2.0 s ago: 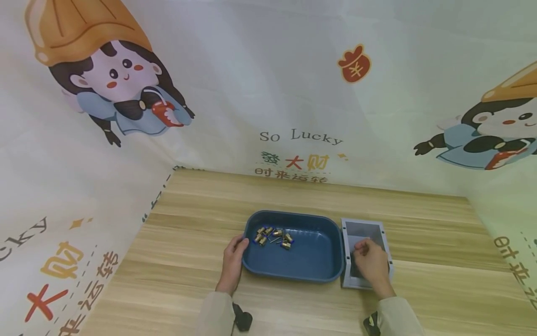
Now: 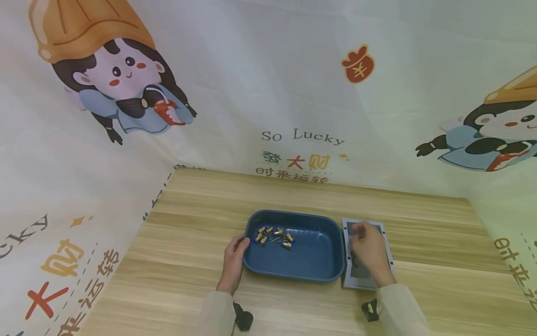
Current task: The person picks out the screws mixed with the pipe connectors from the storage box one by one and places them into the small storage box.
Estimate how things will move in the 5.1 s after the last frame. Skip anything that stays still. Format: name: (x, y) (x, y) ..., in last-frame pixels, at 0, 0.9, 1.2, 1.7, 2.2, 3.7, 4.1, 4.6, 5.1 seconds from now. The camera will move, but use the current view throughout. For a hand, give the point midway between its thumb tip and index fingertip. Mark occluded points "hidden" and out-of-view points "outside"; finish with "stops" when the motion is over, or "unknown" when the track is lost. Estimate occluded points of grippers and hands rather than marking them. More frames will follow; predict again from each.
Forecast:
right hand: (342, 228) (315, 224) (309, 226) (299, 227) (284, 229) (277, 236) stops

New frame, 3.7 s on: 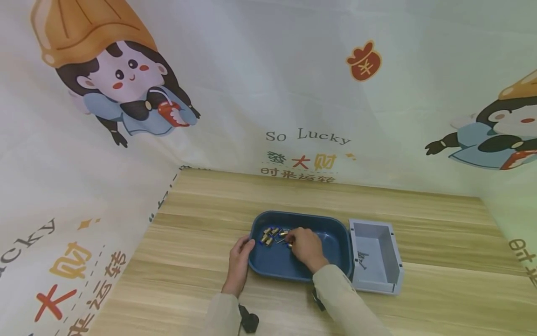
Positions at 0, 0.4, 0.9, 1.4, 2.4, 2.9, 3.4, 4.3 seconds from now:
small silver screw: hidden hidden hidden hidden (292, 232) (306, 232) (322, 237) (363, 241)
right hand: (283, 237) (283, 238) (282, 239) (283, 241) (288, 230) (298, 230) (308, 232) (345, 234)

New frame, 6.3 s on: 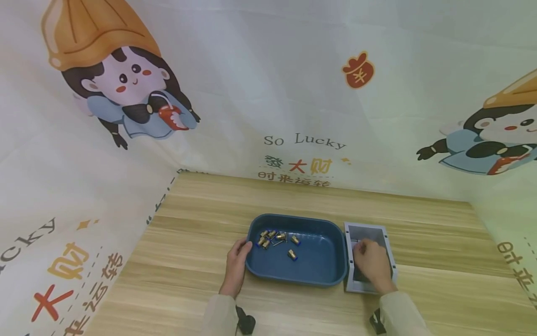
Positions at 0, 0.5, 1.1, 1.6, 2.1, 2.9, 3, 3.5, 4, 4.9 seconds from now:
right hand: (345, 244) (341, 232) (326, 224) (311, 223) (298, 227) (283, 231) (282, 232) (280, 233) (279, 235) (282, 237)

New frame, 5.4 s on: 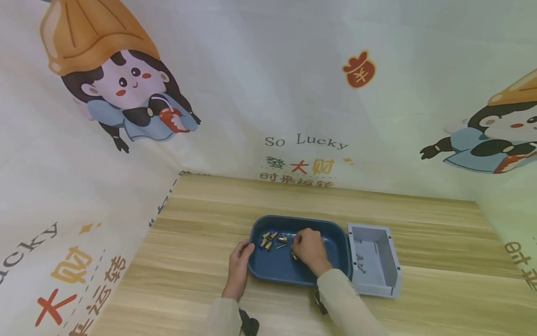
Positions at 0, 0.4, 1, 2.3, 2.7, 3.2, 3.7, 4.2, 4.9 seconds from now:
thin silver screw: (296, 237) (297, 240) (306, 240) (342, 237) (352, 240) (360, 243) (361, 248) (360, 251) hidden
right hand: (290, 240) (291, 238) (300, 237) (332, 234) (341, 239) (350, 245) (349, 252) stops

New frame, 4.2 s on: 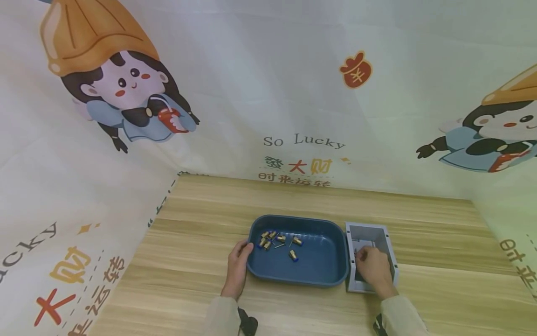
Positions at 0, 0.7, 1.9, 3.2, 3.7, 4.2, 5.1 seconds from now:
right hand: (347, 252) (348, 252) (342, 231) (307, 233) (295, 237) (282, 238) (277, 240)

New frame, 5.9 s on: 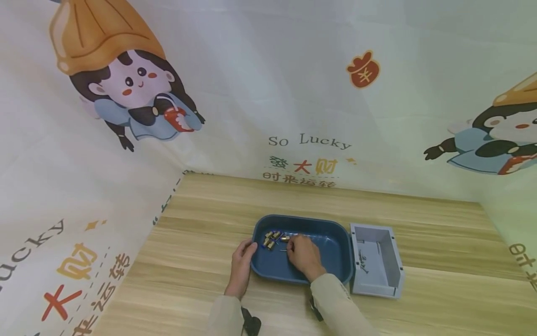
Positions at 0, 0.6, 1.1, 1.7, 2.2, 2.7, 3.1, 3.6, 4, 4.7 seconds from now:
long silver screw: (284, 250) (295, 242) (311, 237) (339, 233) (360, 238) (362, 252) hidden hidden hidden hidden
right hand: (282, 245) (291, 238) (306, 233) (332, 230) (354, 236) (355, 247) (353, 249) (355, 244) (350, 230) (319, 226)

